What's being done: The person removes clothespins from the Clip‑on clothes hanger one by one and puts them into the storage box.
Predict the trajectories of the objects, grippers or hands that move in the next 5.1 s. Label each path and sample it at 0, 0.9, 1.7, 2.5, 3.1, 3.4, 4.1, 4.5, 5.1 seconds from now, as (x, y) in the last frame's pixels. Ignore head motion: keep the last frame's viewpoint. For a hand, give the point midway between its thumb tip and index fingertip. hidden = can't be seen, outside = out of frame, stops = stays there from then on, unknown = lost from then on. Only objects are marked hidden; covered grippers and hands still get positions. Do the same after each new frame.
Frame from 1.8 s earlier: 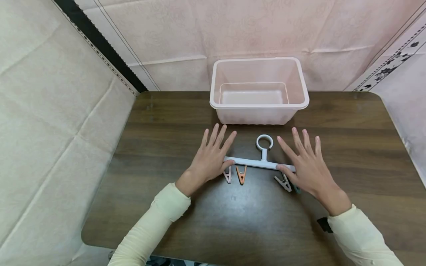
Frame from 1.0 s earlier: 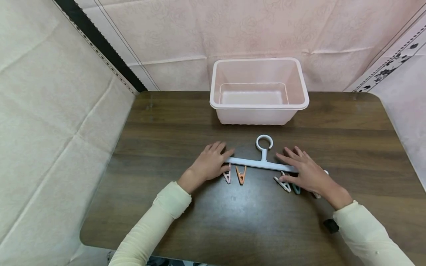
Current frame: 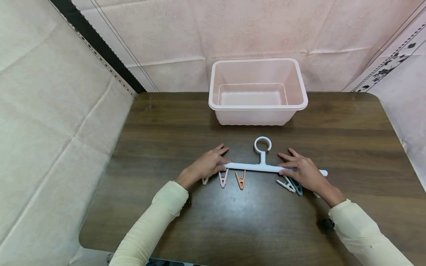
light blue clip hanger: (262, 168) (264, 168) (261, 161) (257, 160) (258, 157) (258, 155) (253, 147) (250, 143) (251, 140)
white clothespin: (317, 194) (318, 197) (318, 189) hidden hidden hidden (320, 160) (320, 153) (321, 149)
teal clothespin: (297, 188) (299, 191) (297, 182) (294, 177) (296, 173) (298, 171) (298, 162) (298, 156) (298, 151)
white clothespin: (286, 185) (285, 188) (282, 180) (277, 174) (279, 171) (282, 170) (280, 161) (278, 156) (279, 152)
left hand: (227, 165) (227, 163) (222, 157) (231, 159) (230, 157) (230, 156) (225, 150) (223, 147) (224, 144)
right hand: (277, 170) (279, 171) (282, 164) (280, 162) (284, 159) (289, 151) (328, 133) (336, 139) (326, 144)

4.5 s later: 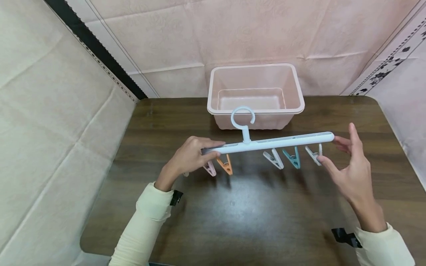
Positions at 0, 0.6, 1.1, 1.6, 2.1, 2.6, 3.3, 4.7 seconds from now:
white clothespin: (315, 155) (316, 151) (320, 150) (327, 150) (331, 150) (333, 152) (332, 155) (329, 156)
right hand: (332, 141) (322, 147) (318, 149) (324, 148) (331, 148) (334, 150) (329, 152) (326, 151)

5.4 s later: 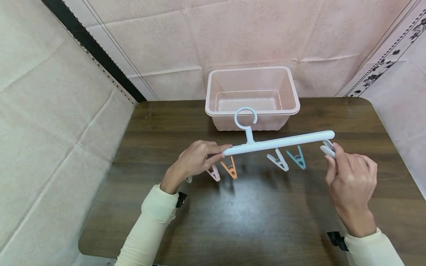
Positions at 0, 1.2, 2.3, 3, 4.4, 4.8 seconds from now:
light blue clip hanger: (251, 147) (249, 147) (245, 145) (242, 145) (233, 148) (235, 148)
white clothespin: (329, 149) (336, 149) (325, 145) (300, 114) (275, 99) (243, 108)
teal clothespin: (298, 158) (297, 159) (289, 156) (284, 156) (271, 160) (273, 159)
white clothespin: (279, 160) (277, 161) (270, 158) (265, 158) (254, 161) (256, 160)
left hand: (226, 152) (225, 151) (221, 150) (219, 150) (212, 154) (212, 153)
right hand: (331, 148) (335, 147) (324, 144) (300, 115) (277, 98) (280, 99)

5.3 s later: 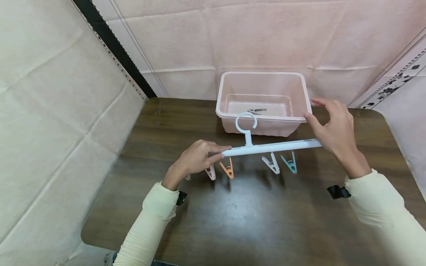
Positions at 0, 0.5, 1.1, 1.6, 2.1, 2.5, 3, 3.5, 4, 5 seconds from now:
light blue clip hanger: (249, 150) (253, 145) (252, 143) (254, 144) (254, 144) (257, 144) stops
teal clothespin: (290, 163) (298, 158) (295, 153) (298, 156) (304, 155) (308, 151) (309, 153) (311, 150) (319, 150) (320, 150)
white clothespin: (272, 163) (279, 159) (277, 156) (280, 157) (280, 158) (283, 158) (284, 159) stops
left hand: (226, 153) (230, 149) (227, 147) (229, 148) (230, 148) (232, 148) stops
right hand: (307, 107) (322, 127) (303, 150) (296, 153) (304, 150) (309, 150) (310, 151) (311, 150) (319, 147) (319, 150)

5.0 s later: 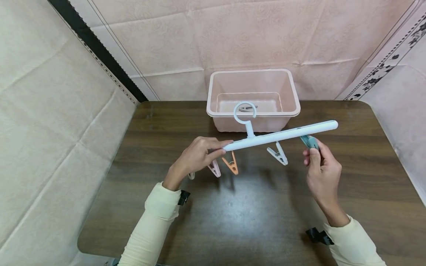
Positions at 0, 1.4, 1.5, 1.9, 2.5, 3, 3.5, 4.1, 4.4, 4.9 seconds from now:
light blue clip hanger: (252, 141) (245, 139) (245, 139) (245, 140) (242, 142) stops
teal clothespin: (310, 143) (309, 124) (307, 119) (300, 104) (287, 94) (280, 93) (277, 95) (245, 107) stops
white clothespin: (278, 154) (270, 150) (269, 150) (269, 151) (265, 153) stops
left hand: (227, 148) (222, 145) (222, 146) (222, 147) stops
right hand: (308, 143) (308, 122) (307, 118) (299, 104) (287, 95) (279, 93) (276, 95) (275, 95) (276, 94) (279, 96)

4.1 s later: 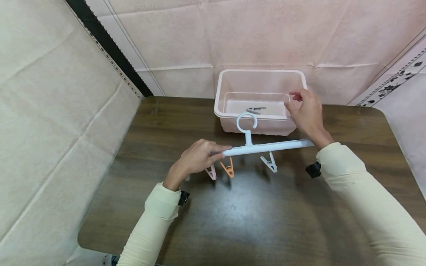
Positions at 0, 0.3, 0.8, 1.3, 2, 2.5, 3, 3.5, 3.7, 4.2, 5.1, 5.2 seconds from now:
light blue clip hanger: (249, 149) (249, 149) (250, 148) (254, 148) (255, 145) (257, 144) (257, 143) (258, 142) (258, 142) (259, 143) stops
white clothespin: (270, 163) (270, 163) (272, 161) (276, 162) (279, 159) (279, 157) (283, 157) (284, 156) (284, 156) (285, 156) (289, 154) (290, 154)
left hand: (227, 153) (227, 153) (228, 152) (231, 152) (231, 150) (231, 149) (232, 148) (233, 148) (233, 148) stops
right hand: (287, 98) (289, 97) (292, 99) (293, 102) (288, 125) (283, 143) (282, 152) (282, 152) (281, 152) (281, 151) (287, 152) (287, 151)

